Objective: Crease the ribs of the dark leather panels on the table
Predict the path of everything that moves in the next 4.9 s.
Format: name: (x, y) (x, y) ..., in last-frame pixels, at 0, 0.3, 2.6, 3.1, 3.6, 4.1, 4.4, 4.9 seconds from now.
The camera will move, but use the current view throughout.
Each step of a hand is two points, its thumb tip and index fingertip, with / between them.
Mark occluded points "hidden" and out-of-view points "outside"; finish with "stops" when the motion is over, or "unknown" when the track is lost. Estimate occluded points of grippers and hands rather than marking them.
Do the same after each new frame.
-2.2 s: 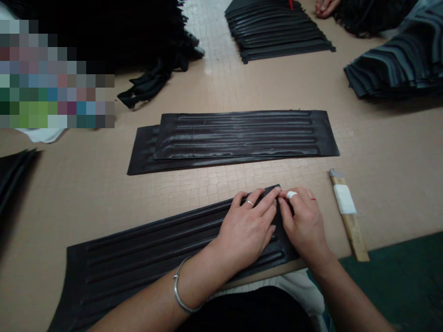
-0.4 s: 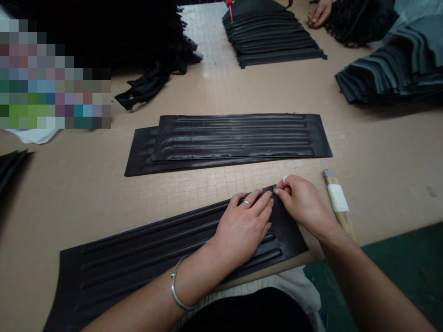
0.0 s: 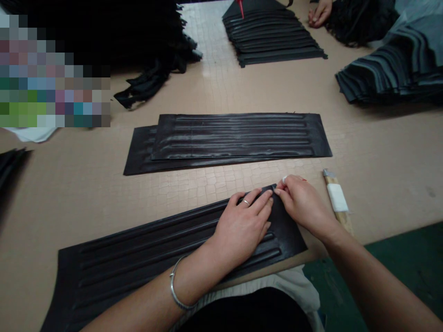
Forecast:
dark ribbed leather panel: (179, 261) (179, 261) outside hidden hidden outside stops
dark ribbed leather panel: (241, 136) (241, 136) (241, 136) (241, 136) (268, 139) (259, 163) (217, 201) (234, 209)
left hand: (269, 223)/(273, 202) (270, 222)/(274, 203) (96, 259)/(79, 261) unknown
right hand: (280, 189)/(281, 193) (291, 197)/(293, 201) unknown

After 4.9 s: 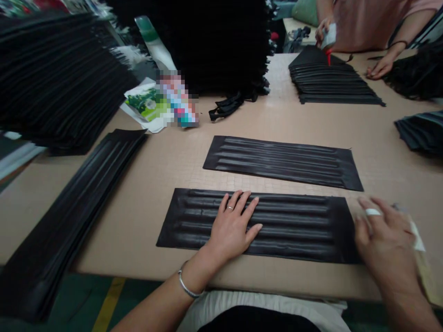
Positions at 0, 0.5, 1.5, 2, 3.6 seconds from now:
dark ribbed leather panel: (260, 224) (269, 236) (265, 235) (256, 235) (259, 231)
left hand: (261, 224)/(259, 200) (260, 226)/(257, 207) (205, 218)/(209, 206) (203, 218)/(208, 205) (185, 222)/(196, 205)
right hand: (351, 222)/(352, 203) (268, 221)/(261, 207) (254, 215)/(249, 206) (235, 215)/(229, 209) (235, 215)/(231, 211)

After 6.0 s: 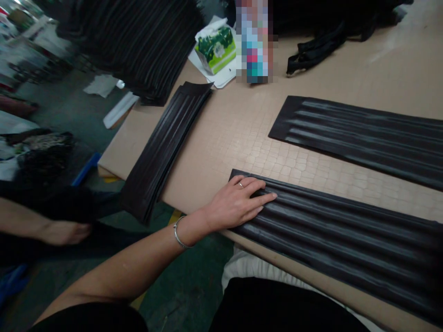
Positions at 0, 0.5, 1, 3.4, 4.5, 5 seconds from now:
dark ribbed leather panel: (339, 235) (339, 236) (331, 232) (321, 219) (366, 207) (351, 234)
left hand: (261, 208)/(275, 196) (259, 205)/(273, 197) (232, 191)/(236, 181) (358, 208)/(351, 203) (298, 166)/(277, 173) (335, 255)/(342, 253)

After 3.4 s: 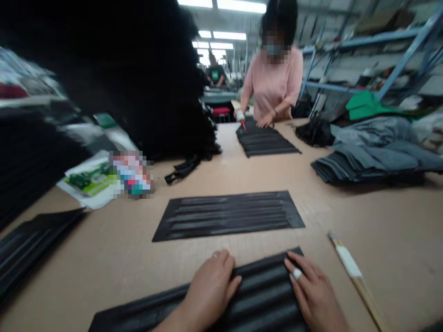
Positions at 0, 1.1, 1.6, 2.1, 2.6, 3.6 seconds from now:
dark ribbed leather panel: (215, 309) (222, 276) (227, 310) (235, 308) (232, 311) (214, 310)
left hand: (235, 274)/(233, 271) (155, 277)/(144, 293) outside (222, 295)/(222, 271) (175, 309)/(181, 282) (153, 308)/(161, 284)
right hand: (295, 277)/(284, 260) (323, 265)/(315, 259) (293, 270)/(289, 255) (231, 287)/(227, 270) (214, 289)/(209, 274) (222, 280)/(219, 270)

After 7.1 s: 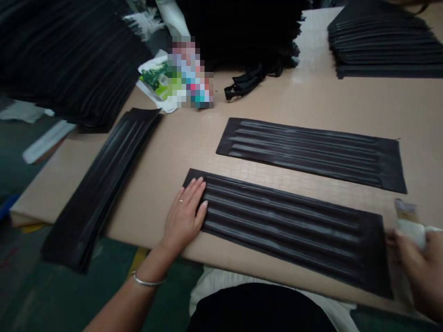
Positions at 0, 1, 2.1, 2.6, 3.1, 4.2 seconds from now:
dark ribbed leather panel: (280, 224) (251, 212) (260, 213) (267, 213) (284, 214) (283, 215)
wooden-handled blade tool with white tape: hidden (380, 221) (441, 239) stops
left hand: (201, 204)/(203, 183) (337, 253)/(345, 237) (341, 257)/(349, 236) (343, 230)/(340, 228) (342, 219)/(344, 226) (349, 233)/(343, 240)

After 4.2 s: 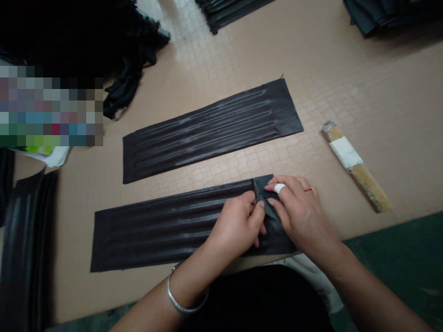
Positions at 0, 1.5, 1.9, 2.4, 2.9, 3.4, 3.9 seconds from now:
dark ribbed leather panel: (190, 224) (183, 226) stops
left hand: (268, 203)/(265, 214) (253, 213)/(256, 214) (254, 212)/(255, 214) (257, 212)/(258, 213) (255, 209)/(256, 213) (254, 213)/(258, 217) (256, 211)/(257, 219)
right hand: (273, 199)/(268, 192) (260, 205)/(258, 211) (261, 204)/(260, 211) (281, 190)/(281, 195) (378, 253)/(383, 234) (266, 208)/(262, 209) (263, 208)/(267, 221)

